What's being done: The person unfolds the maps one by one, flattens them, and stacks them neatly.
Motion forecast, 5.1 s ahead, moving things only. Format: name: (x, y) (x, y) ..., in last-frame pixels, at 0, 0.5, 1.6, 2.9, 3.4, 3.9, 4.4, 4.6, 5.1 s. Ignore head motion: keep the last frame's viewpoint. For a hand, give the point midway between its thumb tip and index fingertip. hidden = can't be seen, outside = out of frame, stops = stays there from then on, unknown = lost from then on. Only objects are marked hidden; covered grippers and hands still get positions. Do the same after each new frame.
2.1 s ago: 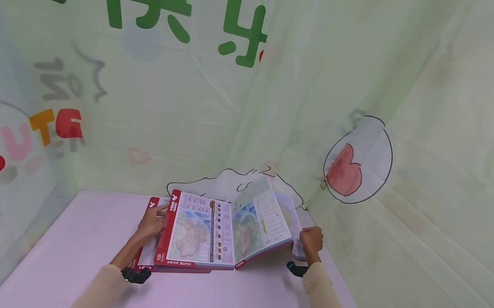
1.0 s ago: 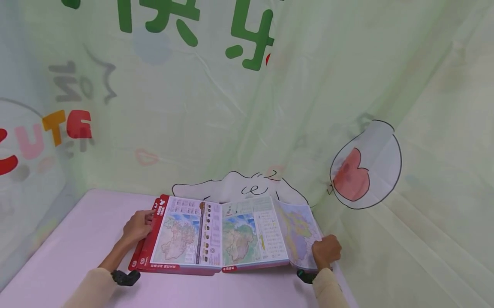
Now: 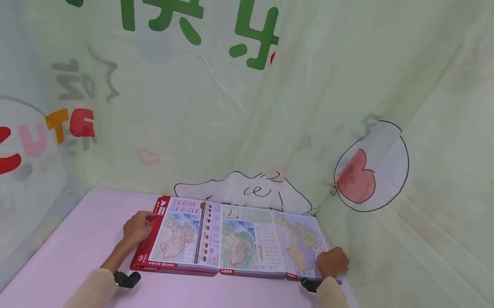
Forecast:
left hand: (165, 219) (165, 217) (169, 204) (163, 224) (162, 227) (152, 237) (143, 254) (141, 255) (141, 265)
right hand: (342, 255) (341, 256) (251, 244) (252, 243) (252, 242) (246, 248) (232, 270) (229, 273) (227, 274)

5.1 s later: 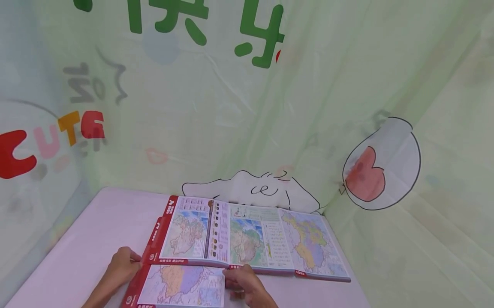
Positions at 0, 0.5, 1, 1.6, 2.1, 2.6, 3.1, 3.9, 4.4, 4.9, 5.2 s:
red-edged folding map: (179, 281) (180, 280) (183, 274) (185, 273) (191, 279) (193, 281) (203, 258) (213, 231) (217, 227) (230, 226) (241, 229)
left hand: (152, 262) (155, 262) (156, 254) (157, 253) (155, 267) (152, 271) (172, 250) (192, 225) (188, 225) (182, 223) (178, 223)
right hand: (235, 272) (236, 274) (238, 265) (241, 262) (244, 274) (251, 280) (257, 257) (262, 228) (265, 225) (294, 225) (316, 228)

